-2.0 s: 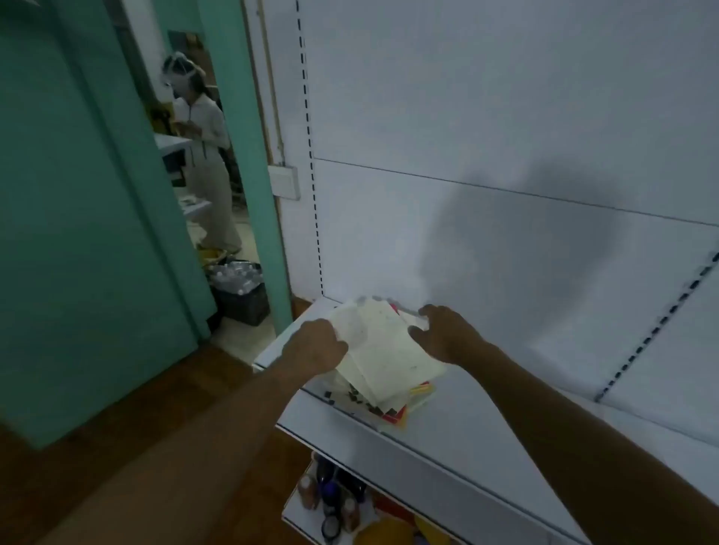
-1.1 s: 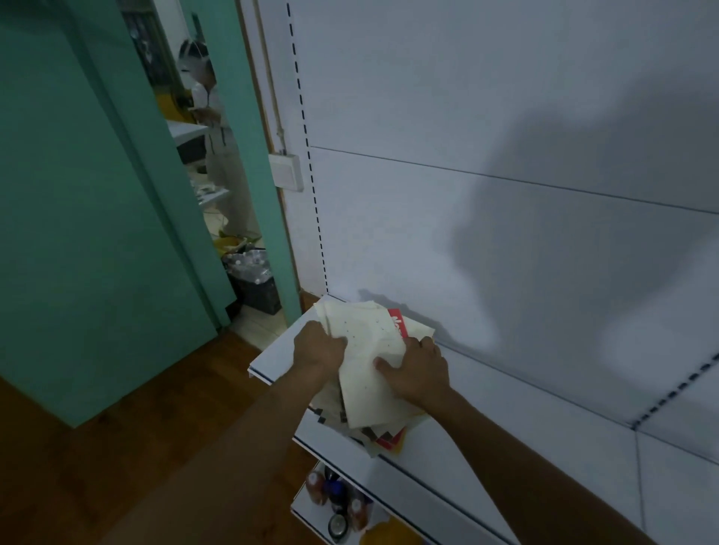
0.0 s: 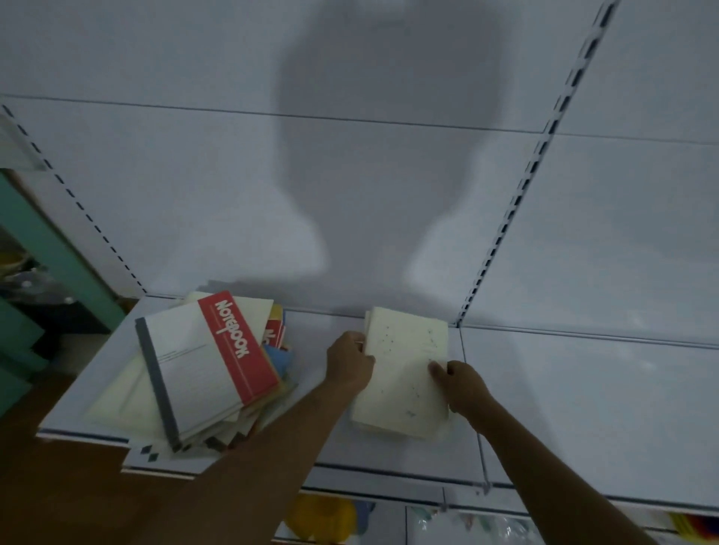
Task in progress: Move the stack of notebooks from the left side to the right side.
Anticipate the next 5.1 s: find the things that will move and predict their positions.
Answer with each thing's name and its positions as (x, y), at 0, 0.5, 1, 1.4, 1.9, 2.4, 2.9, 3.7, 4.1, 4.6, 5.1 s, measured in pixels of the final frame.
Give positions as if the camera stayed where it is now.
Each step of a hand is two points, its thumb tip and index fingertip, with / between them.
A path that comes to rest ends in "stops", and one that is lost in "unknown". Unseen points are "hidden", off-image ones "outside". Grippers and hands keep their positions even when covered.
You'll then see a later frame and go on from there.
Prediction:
white notebook with red band: (207, 365) (207, 365) (178, 373) (166, 380) (343, 346) (552, 382) (535, 390) (521, 383) stops
plain cream notebooks: (124, 399) (124, 399) (124, 399) (124, 399) (124, 399) (124, 399) (124, 399) (179, 381) (157, 384) (218, 385) (500, 367)
left hand: (370, 357)/(364, 342) (375, 367)/(370, 344) (171, 347)/(132, 338) (164, 367)/(132, 354) (321, 328)/(307, 315) (511, 385)/(499, 373) (510, 392)/(489, 368) (162, 368)/(132, 360) (161, 378)/(116, 380) (220, 394)/(187, 376) (470, 392)/(437, 341)
right hand: (430, 361)/(436, 383) (427, 360)/(449, 357) (233, 327)/(249, 326) (213, 350)/(234, 348) (382, 310)/(397, 319) (566, 365)/(577, 370) (546, 379)/(563, 380) (241, 362)/(247, 382) (216, 380)/(237, 369) (272, 354)/(296, 361) (515, 339)/(529, 343)

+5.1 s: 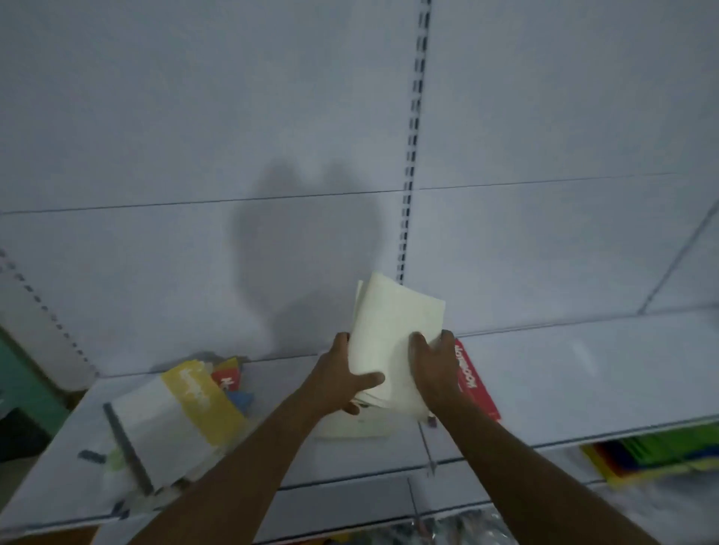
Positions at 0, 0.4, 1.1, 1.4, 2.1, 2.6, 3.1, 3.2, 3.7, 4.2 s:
plain cream notebooks: (393, 343) (669, 429) outside (607, 388) (367, 386) (350, 387) (348, 381) (351, 380) stops
white notebook with yellow band: (176, 421) (176, 421) (176, 421) (176, 421) (176, 421) (176, 421) (176, 421) (176, 421) (183, 417) (201, 411)
left hand: (387, 373)/(361, 344) (643, 478)/(616, 408) outside (589, 390)/(563, 380) (348, 402)/(332, 397) (331, 398)/(311, 393) (327, 395)/(310, 394) (317, 387)/(301, 381) (156, 430)/(125, 434) (178, 421)/(165, 426)
right hand: (415, 331)/(429, 333) outside outside (651, 389)/(661, 372) (385, 382)/(393, 361) (368, 382)/(375, 365) (379, 369)/(382, 364) (373, 360)/(378, 351) (224, 387)/(229, 389) (226, 391)/(239, 390)

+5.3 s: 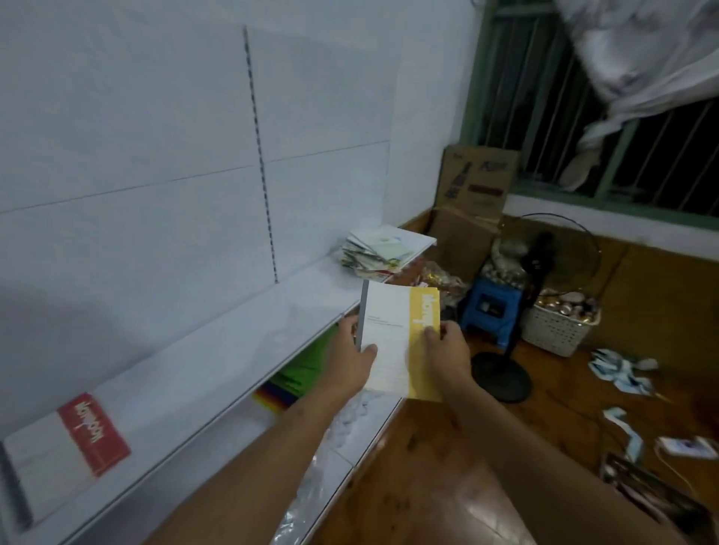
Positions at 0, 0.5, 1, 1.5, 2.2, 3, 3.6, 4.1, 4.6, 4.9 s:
white notebook with yellow band: (400, 340) (369, 304) (213, 337) (185, 371) (178, 373) stops
left hand: (373, 343)/(361, 316) (341, 310)/(336, 289) (193, 351)/(175, 341) (183, 384)/(158, 384) outside unknown
right hand: (431, 324)/(432, 325) (390, 291)/(392, 286) (232, 319)/(230, 312) (199, 355)/(203, 352) outside unknown

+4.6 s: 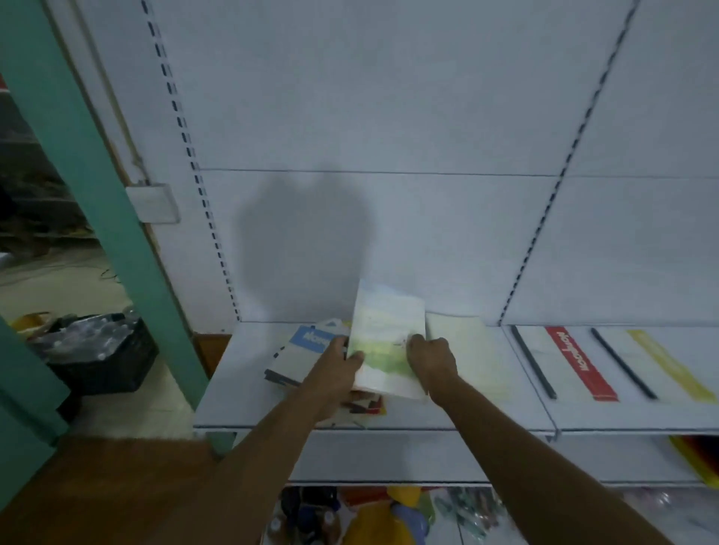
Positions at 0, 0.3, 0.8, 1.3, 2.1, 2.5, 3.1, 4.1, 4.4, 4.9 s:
notebook with green landscape cover: (388, 339) (577, 363) outside outside outside outside outside hidden hidden hidden
left hand: (361, 350)/(360, 342) (534, 363)/(538, 356) outside outside outside outside outside/(716, 361) (601, 413)/(609, 421) outside (247, 521)/(252, 520)
right hand: (413, 335)/(421, 351) (610, 371)/(604, 383) outside outside outside outside outside (589, 343)/(580, 350) (481, 438)/(474, 443) (253, 428)/(256, 437)

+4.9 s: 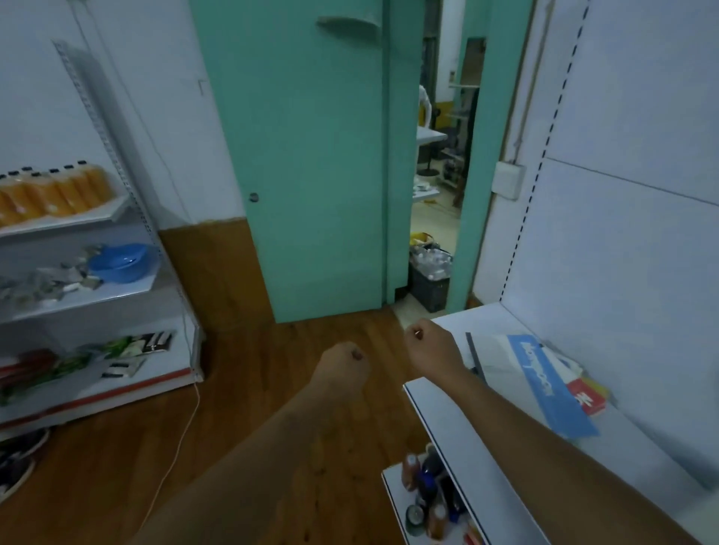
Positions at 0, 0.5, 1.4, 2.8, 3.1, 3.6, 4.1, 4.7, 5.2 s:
white notebook with blue band: (528, 382) (516, 383) (603, 441) hidden hidden hidden hidden hidden hidden
left hand: (364, 357)/(367, 362) (481, 341)/(469, 347) (586, 358)/(590, 365) unknown
right hand: (409, 330)/(406, 336) (553, 350)/(556, 360) (654, 448)/(646, 460) unknown

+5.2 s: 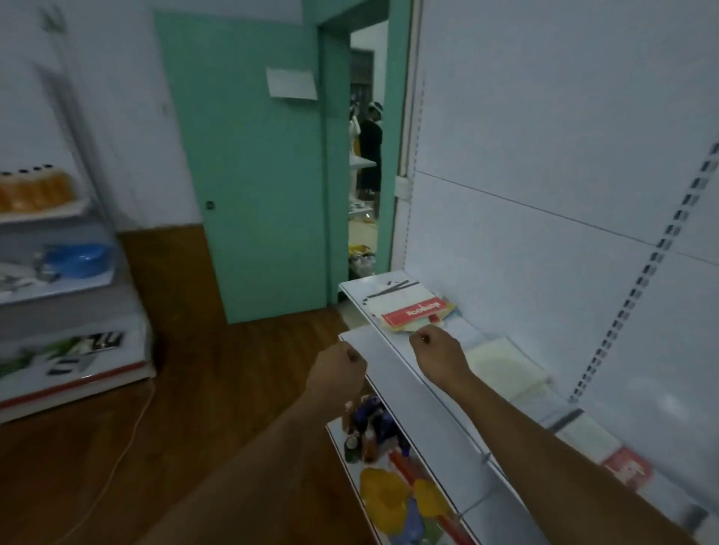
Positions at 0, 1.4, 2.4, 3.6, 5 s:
white notebook with red band: (407, 307) (407, 307) (397, 310) (427, 319) hidden
left hand: (356, 358)/(359, 368) (366, 277)/(366, 281) (376, 291)/(374, 292) (394, 292)/(405, 288) outside
right hand: (414, 333)/(414, 347) (400, 286)/(404, 291) (407, 304)/(400, 308) (427, 303)/(432, 314) unknown

